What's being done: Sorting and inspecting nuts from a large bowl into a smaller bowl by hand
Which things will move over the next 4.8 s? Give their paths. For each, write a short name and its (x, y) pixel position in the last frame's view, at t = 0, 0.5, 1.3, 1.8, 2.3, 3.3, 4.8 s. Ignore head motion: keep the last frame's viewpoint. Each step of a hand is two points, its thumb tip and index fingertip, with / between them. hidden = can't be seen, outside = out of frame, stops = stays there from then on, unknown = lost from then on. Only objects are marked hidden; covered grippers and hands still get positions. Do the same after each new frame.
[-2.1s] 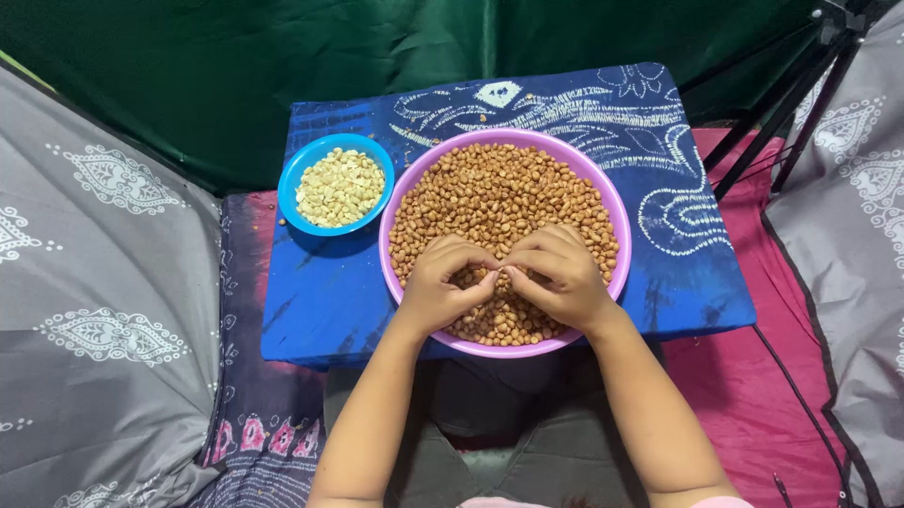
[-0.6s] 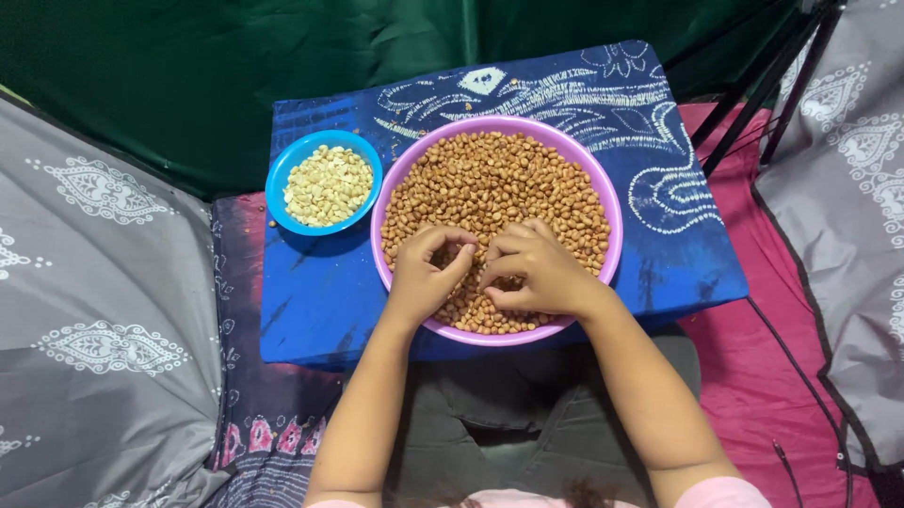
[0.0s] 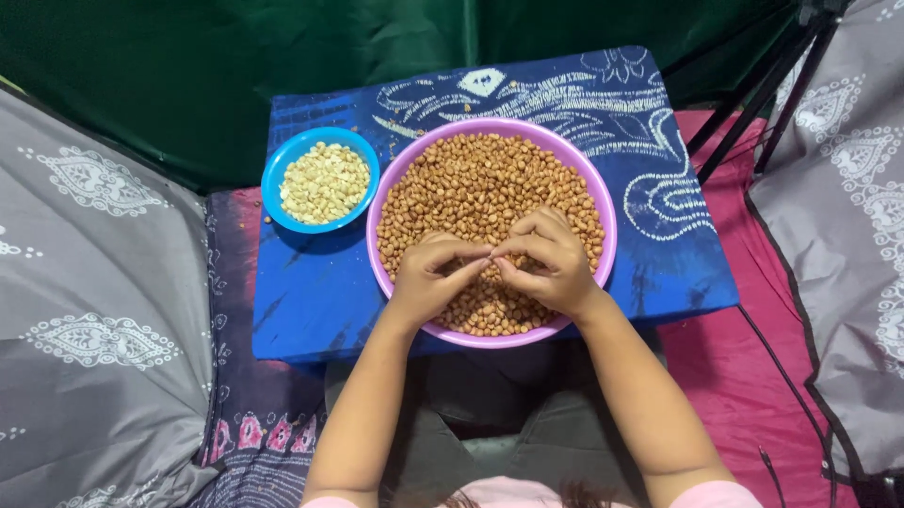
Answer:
left hand: (486, 262)/(491, 250) (485, 262)/(491, 257) (486, 257)/(484, 251) (487, 258)/(492, 254) (489, 258)/(491, 251) (479, 259)/(456, 258) (489, 263)/(456, 257)

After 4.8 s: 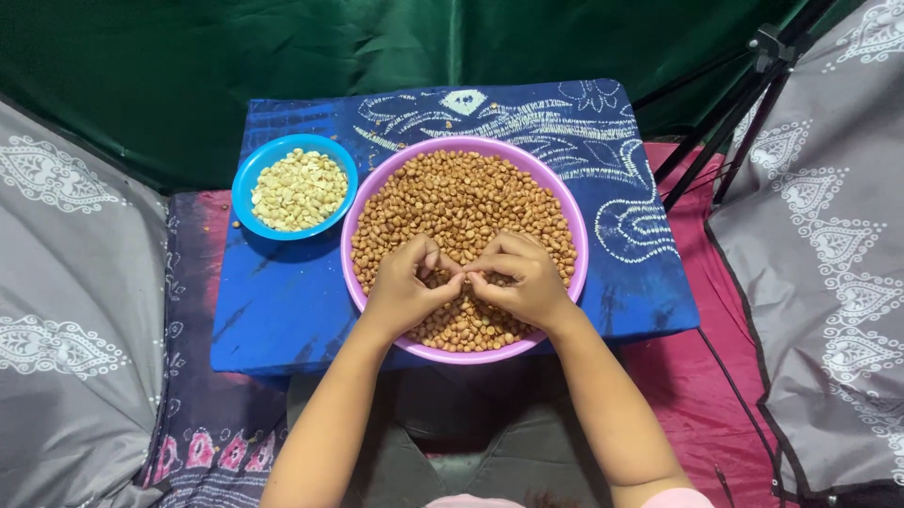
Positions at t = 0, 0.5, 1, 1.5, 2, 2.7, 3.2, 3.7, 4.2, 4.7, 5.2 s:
left hand: (464, 280)/(431, 273) (461, 288)/(434, 270) (461, 284)/(434, 268) (460, 278)/(435, 270) (450, 262)/(430, 273) (459, 269)/(439, 281) (456, 262)/(427, 272) (460, 268)/(432, 277) stops

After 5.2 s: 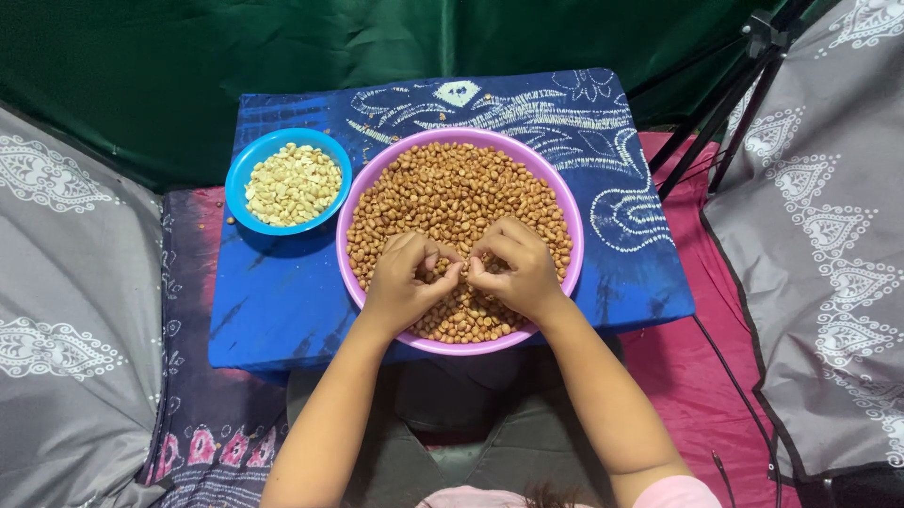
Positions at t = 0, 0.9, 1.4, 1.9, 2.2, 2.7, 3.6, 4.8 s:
peanut: (463, 262) (458, 246) (456, 244) (462, 249) (464, 255) (464, 256) stops
left hand: (459, 264)/(428, 272) (454, 253)/(458, 248) (452, 250)/(455, 245) (455, 253)/(463, 247) (456, 258)/(460, 255) (460, 260)/(459, 261) stops

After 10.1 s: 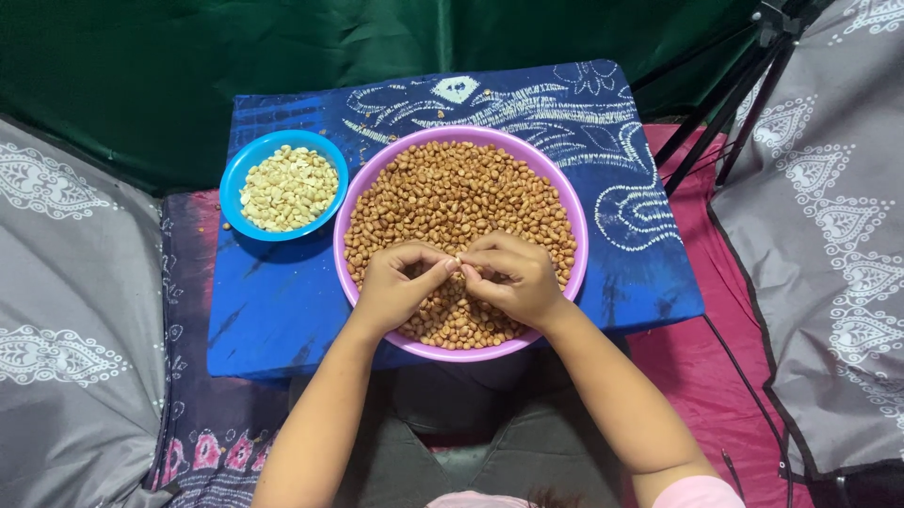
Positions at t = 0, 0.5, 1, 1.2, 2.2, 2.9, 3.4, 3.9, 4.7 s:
peanut: (458, 261) (455, 262) (458, 265) (455, 261) (462, 251) (453, 242) (458, 247) stops
left hand: (452, 266)/(457, 265) (459, 268)/(454, 269) (461, 272)/(456, 273) (457, 269)/(455, 270) (459, 260)/(461, 258) (450, 247)/(450, 247) (458, 249)/(455, 249) stops
right hand: (461, 263)/(457, 261) (458, 265)/(457, 263) (463, 268)/(460, 270) (461, 262)/(456, 263) (465, 248)/(467, 252) stops

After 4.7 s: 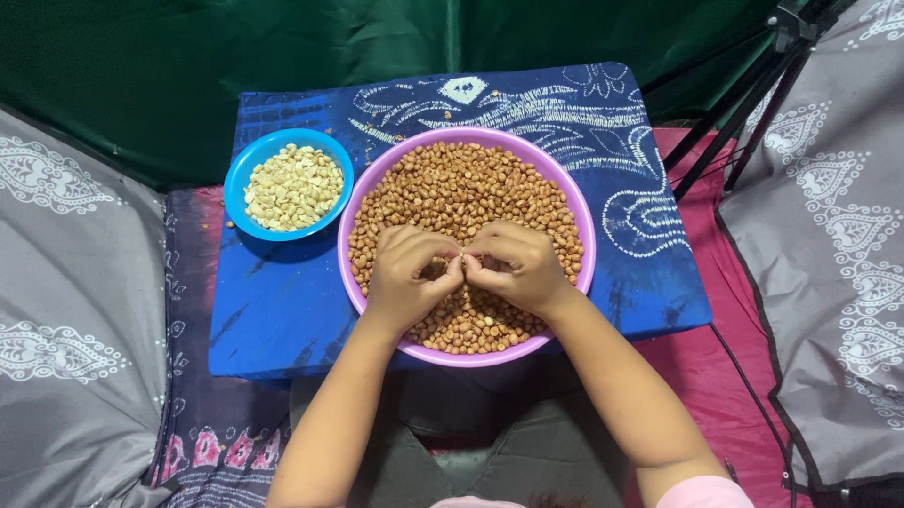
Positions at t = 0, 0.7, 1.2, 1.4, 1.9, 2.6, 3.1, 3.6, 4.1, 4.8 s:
right hand: (464, 252)/(465, 259) (478, 238)/(471, 230) (465, 243)/(461, 241) (462, 246)/(460, 242) (462, 245)/(464, 247) (468, 246)/(471, 251) (461, 252)/(458, 242) (462, 250)/(462, 253) (464, 247)/(466, 251) (472, 237)/(467, 238)

